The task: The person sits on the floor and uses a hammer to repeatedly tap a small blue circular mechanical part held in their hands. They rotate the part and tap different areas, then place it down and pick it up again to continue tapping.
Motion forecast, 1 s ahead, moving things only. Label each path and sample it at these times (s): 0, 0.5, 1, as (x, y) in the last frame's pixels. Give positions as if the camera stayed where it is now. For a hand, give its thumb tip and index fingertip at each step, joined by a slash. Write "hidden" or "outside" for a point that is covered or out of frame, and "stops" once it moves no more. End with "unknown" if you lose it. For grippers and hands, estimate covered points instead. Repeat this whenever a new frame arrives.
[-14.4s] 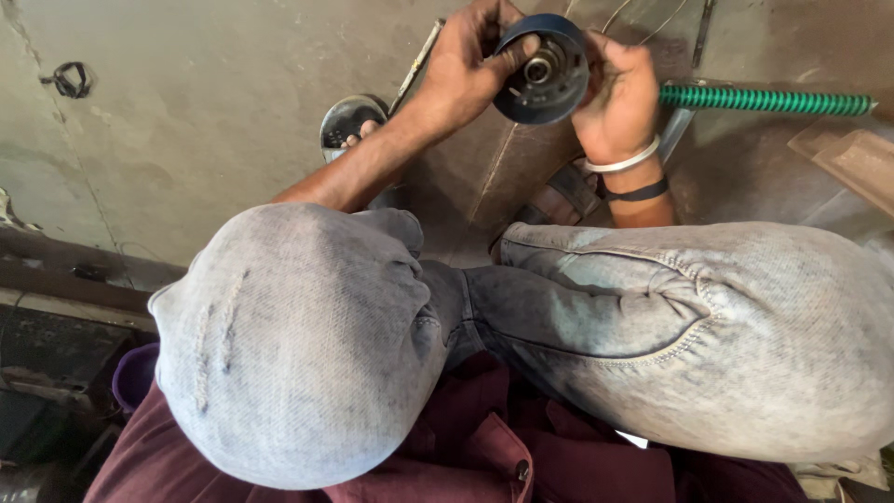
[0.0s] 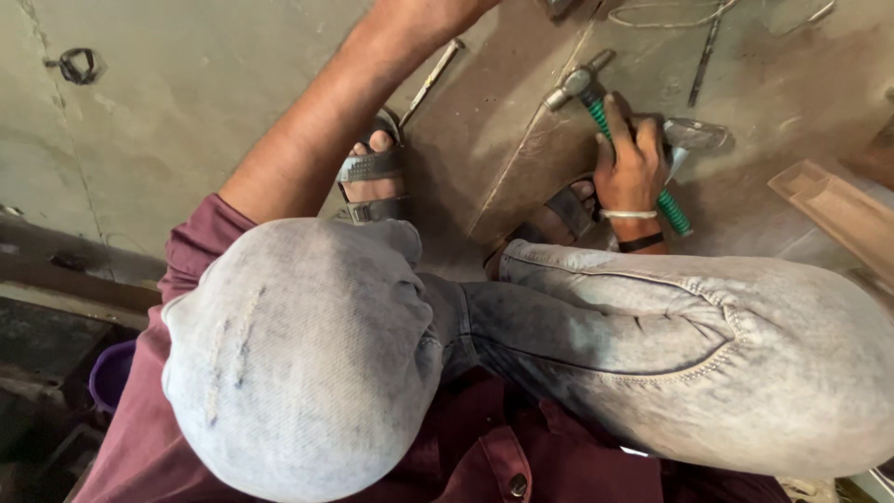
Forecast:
blue circular motor housing: hidden outside (537, 22)
right hand: (603, 130)/(613, 95) (479, 1)/outside (524, 77)/(533, 63)

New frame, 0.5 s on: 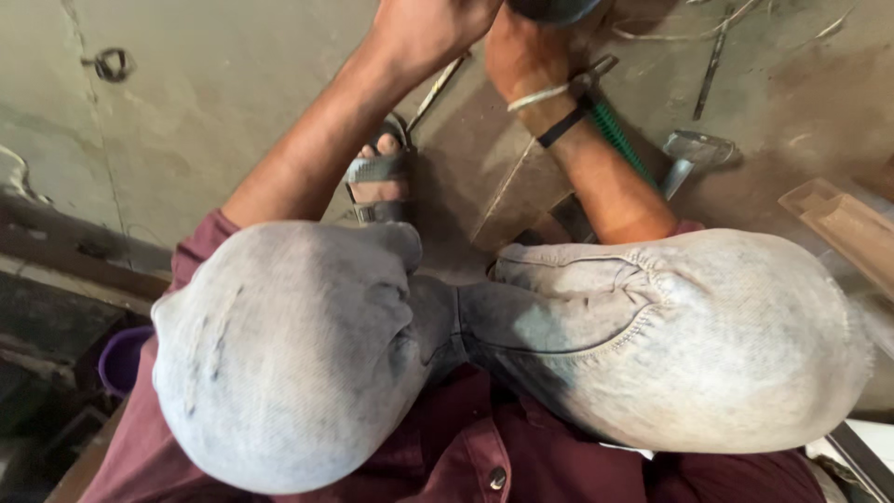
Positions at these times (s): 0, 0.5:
blue circular motor housing: (553, 7) (546, 35)
right hand: (494, 17)/outside (536, 90)/(544, 76)

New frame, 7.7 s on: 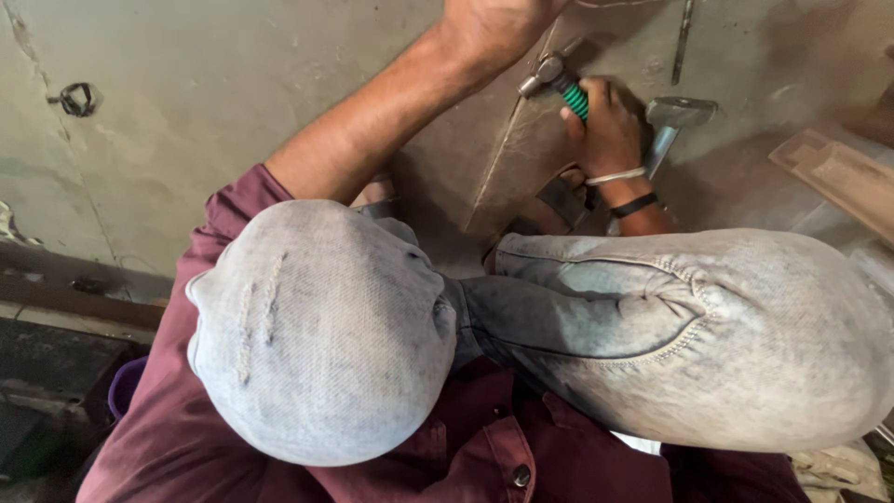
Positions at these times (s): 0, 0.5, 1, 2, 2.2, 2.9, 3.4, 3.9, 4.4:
blue circular motor housing: hidden hidden hidden hidden hidden outside outside (564, 17) (466, 90)
hammer with green ribbed handle: (598, 129) hidden hidden outside outside (688, 89) (585, 156) stops
long steel punch with flared head: hidden hidden hidden hidden hidden outside outside outside (394, 57)
right hand: (562, 109)/(584, 82) (789, 70)/outside outside outside outside (660, 40)/outside outside (516, 84)/outside (479, 127)/(486, 45)

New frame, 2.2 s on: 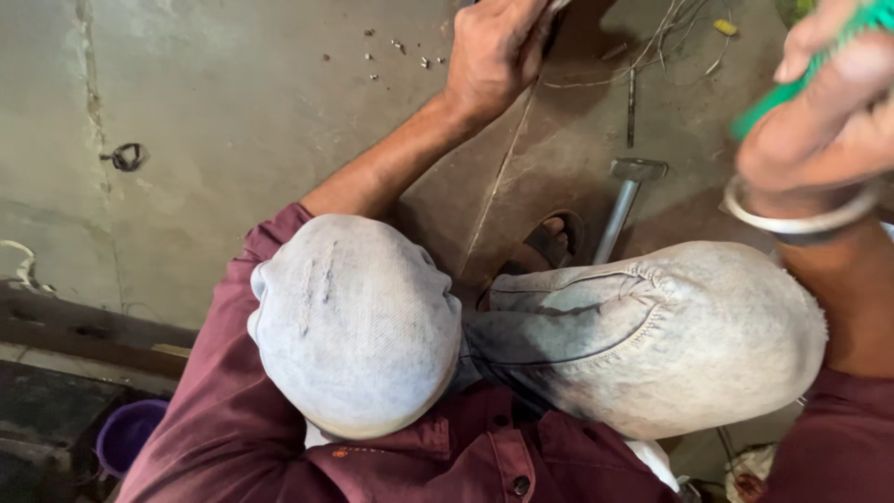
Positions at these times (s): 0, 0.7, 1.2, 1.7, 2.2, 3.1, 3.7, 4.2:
blue circular motor housing: hidden (534, 31) (513, 51) (536, 101) (457, 163) (470, 170) (452, 139) (462, 142)
hammer with green ribbed handle: (817, 63) (637, 150) (561, 198) stops
long steel punch with flared head: hidden outside outside (451, 78) (399, 130) stops
left hand: (559, 6)/outside (560, 14)/outside (532, 17)/outside (421, 114)/(407, 106) (407, 79)/(400, 62) (485, 147)/(482, 132) (415, 113)/(473, 107) (424, 118)/(479, 108)
right hand: (712, 51)/(727, 12) (613, 121)/(627, 82) (481, 79)/outside (500, 153)/(560, 57) (469, 195)/(473, 128) (502, 145)/(507, 133) (511, 147)/(511, 135) (488, 152)/(490, 139)

